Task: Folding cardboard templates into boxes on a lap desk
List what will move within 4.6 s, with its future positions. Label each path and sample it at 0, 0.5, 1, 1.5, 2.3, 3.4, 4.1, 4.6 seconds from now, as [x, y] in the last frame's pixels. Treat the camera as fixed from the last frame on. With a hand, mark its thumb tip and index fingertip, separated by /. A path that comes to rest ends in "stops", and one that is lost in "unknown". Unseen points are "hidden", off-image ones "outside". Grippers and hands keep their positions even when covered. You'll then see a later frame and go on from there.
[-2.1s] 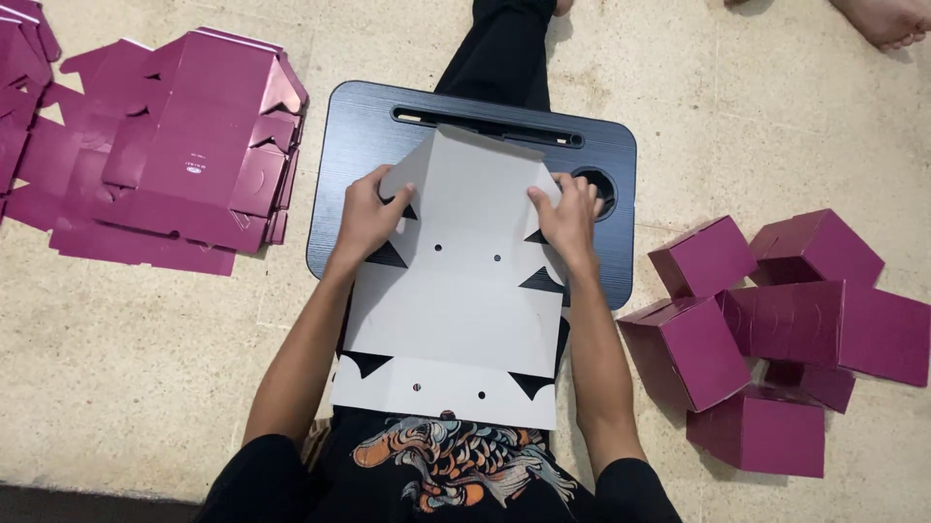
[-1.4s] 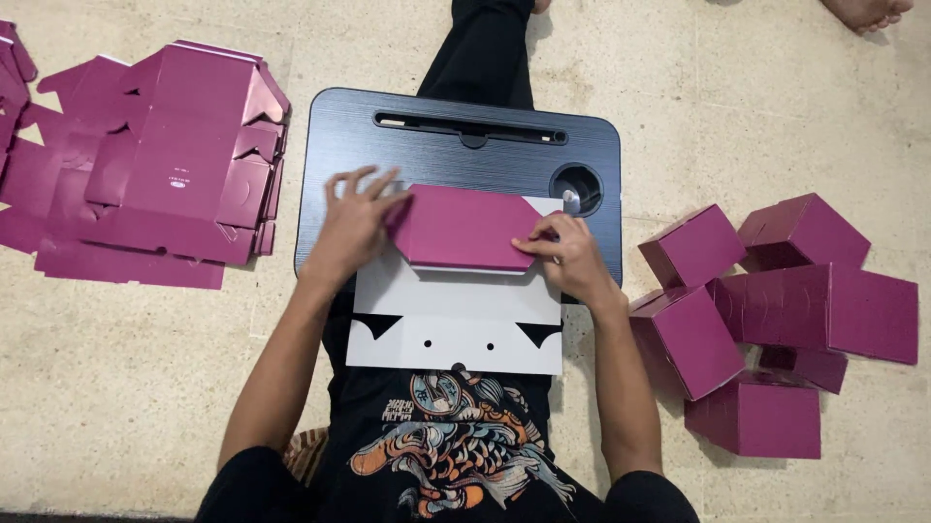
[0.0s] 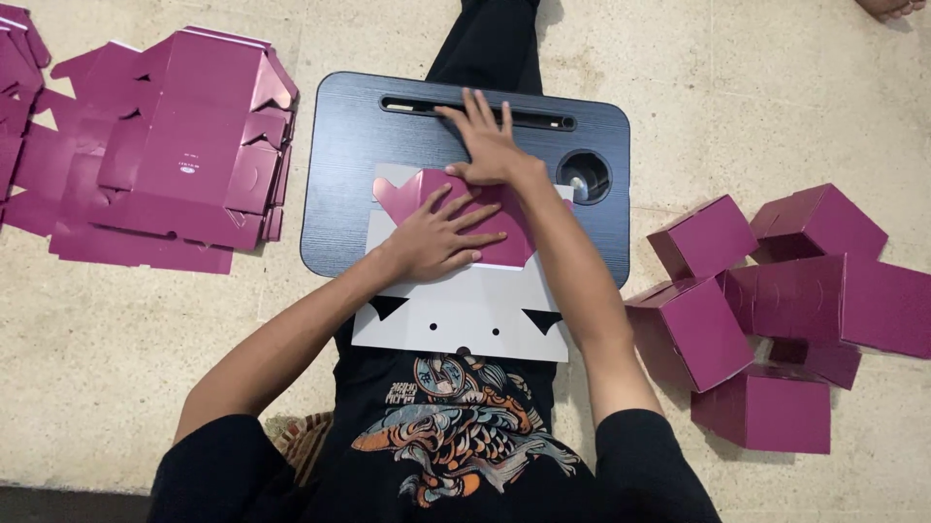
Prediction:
right hand: [448, 173]/[437, 108] [432, 172]/[434, 109] [520, 187]/[526, 112] [417, 172]/[407, 103] [487, 179]/[495, 107] [500, 178]/[501, 108] [444, 172]/[427, 107] [482, 176]/[464, 110]

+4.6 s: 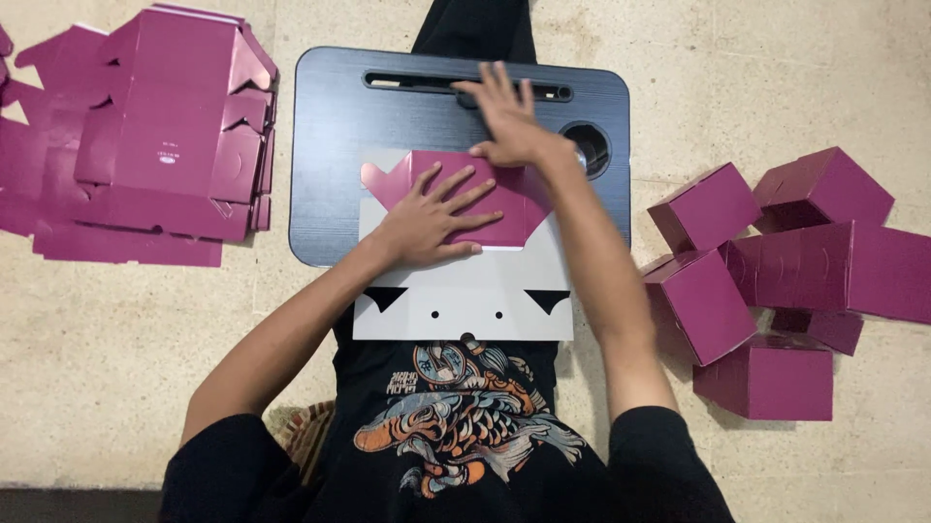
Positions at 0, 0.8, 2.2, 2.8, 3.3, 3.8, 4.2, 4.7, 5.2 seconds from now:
white and magenta cardboard box template: [465, 237] [468, 237] [461, 234] [465, 207] stops
left hand: [481, 252]/[504, 216] [482, 249]/[504, 211] [471, 224]/[495, 201] [472, 78]/[505, 22] [514, 220]/[519, 181] [506, 220]/[519, 178] [497, 189]/[504, 154] [499, 204]/[510, 167] [501, 210]/[506, 163]
right hand: [476, 156]/[454, 84] [500, 156]/[510, 90] [537, 211]/[576, 151] [533, 219]/[567, 161] [547, 210]/[568, 163] [519, 223]/[532, 185] [526, 221]/[515, 189] [513, 238]/[511, 199] [521, 215]/[516, 207]

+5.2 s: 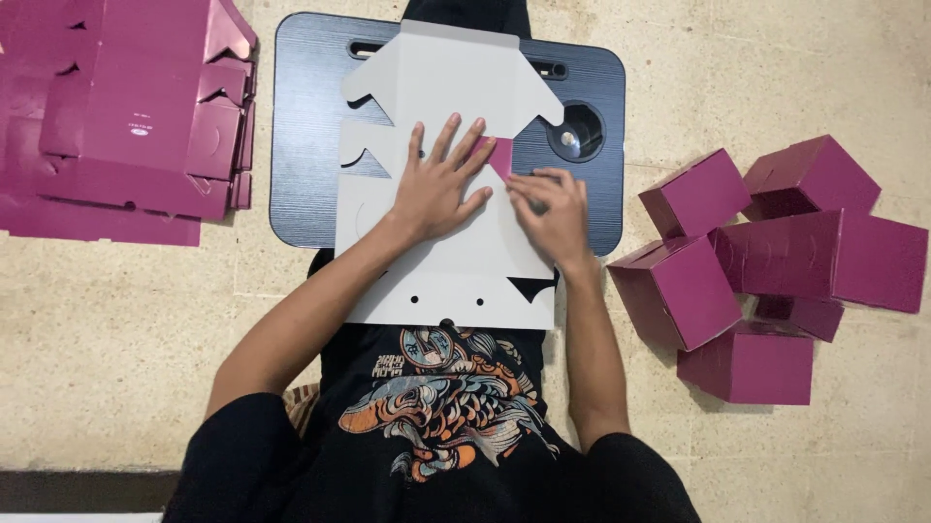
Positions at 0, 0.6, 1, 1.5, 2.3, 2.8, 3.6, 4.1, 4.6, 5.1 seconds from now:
left hand: [491, 190]/[497, 141] [494, 192]/[499, 140] [493, 190]/[498, 144] [481, 171]/[498, 137] stops
right hand: [512, 195]/[506, 187] [507, 167]/[545, 97] [508, 144]/[545, 91] [499, 184]/[541, 111] [513, 136]/[545, 87] [499, 177]/[539, 111] [509, 136]/[553, 78] [503, 164]/[540, 96] [508, 156]/[562, 80] [503, 155]/[559, 84]

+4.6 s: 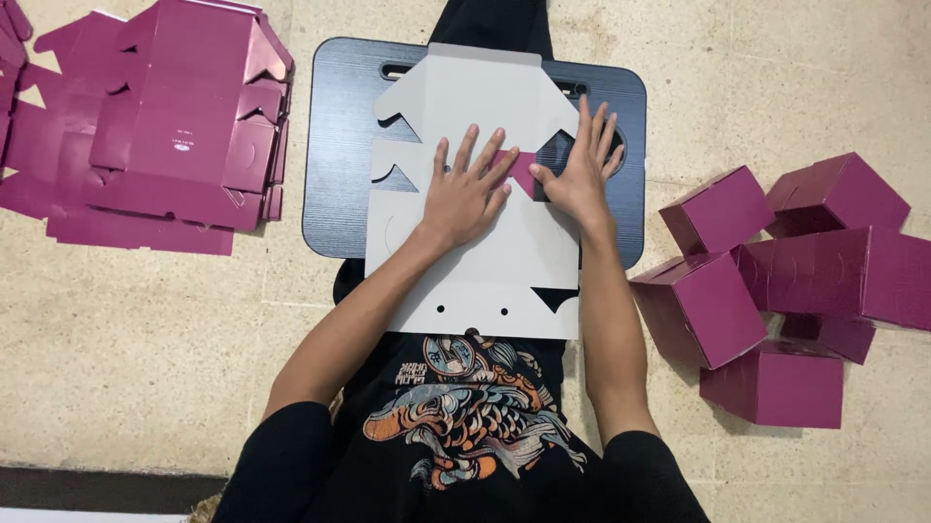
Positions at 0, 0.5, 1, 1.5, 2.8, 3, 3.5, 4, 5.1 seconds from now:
left hand: [509, 186]/[519, 149] [509, 184]/[519, 147] [509, 185]/[521, 150] [510, 184]/[521, 149] [509, 184]/[521, 148] [509, 183]/[521, 150] [509, 185]/[522, 151] [509, 183]/[521, 146] [485, 165]/[501, 134]
right hand: [529, 171]/[584, 99] [525, 170]/[581, 102] [531, 185]/[593, 119] [535, 152]/[595, 95] [533, 163]/[582, 110] [529, 193]/[575, 129] [531, 171]/[578, 113] [535, 156]/[576, 107] [473, 232]/[481, 194]

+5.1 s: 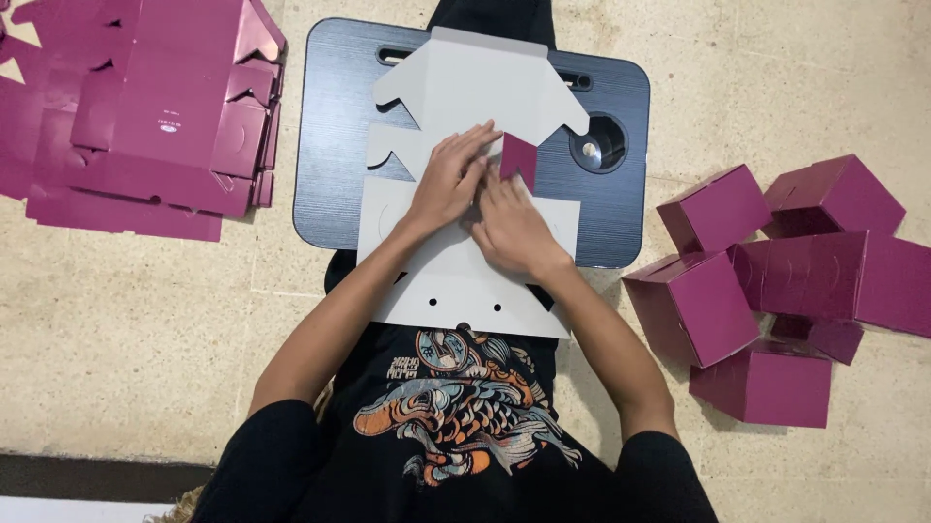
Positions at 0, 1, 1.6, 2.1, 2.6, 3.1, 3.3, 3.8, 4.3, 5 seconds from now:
left hand: [482, 157]/[499, 124] [375, 170]/[363, 136] [442, 183]/[445, 156] [449, 183]/[455, 165] [425, 151]/[442, 132] [433, 132]/[435, 117] [434, 142]/[435, 114] [434, 131]/[433, 113] [431, 134]/[425, 117] [432, 135]/[423, 114]
right hand: [468, 225]/[477, 186] [481, 195]/[488, 149] [480, 187]/[486, 138] [477, 190]/[462, 154] stops

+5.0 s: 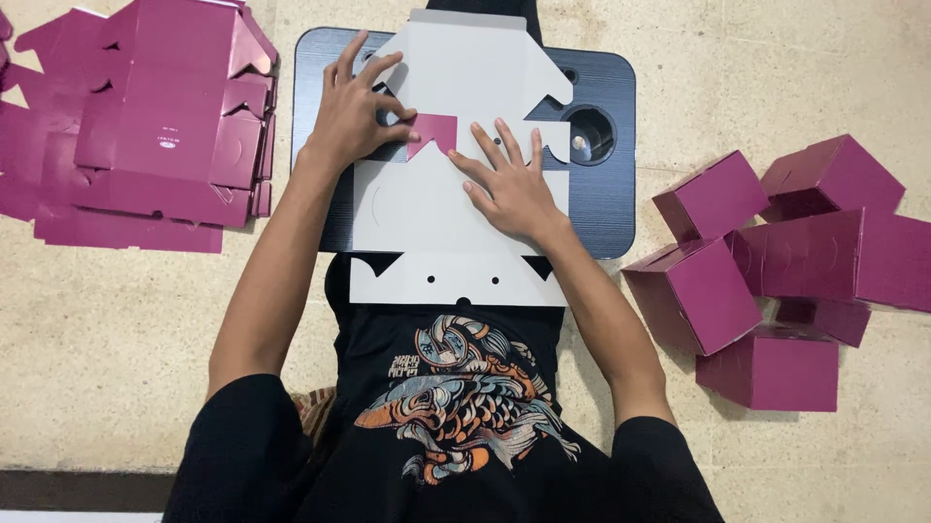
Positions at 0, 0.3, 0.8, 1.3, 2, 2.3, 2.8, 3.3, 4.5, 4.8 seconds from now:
left hand: [419, 134]/[409, 114] [424, 110]/[407, 80] [423, 152]/[402, 96] [414, 146]/[399, 52] [413, 159]/[403, 90] [412, 160]/[406, 76] [411, 126]/[406, 61] [409, 166]/[411, 79] [414, 166]/[404, 70] [411, 123]/[396, 31]

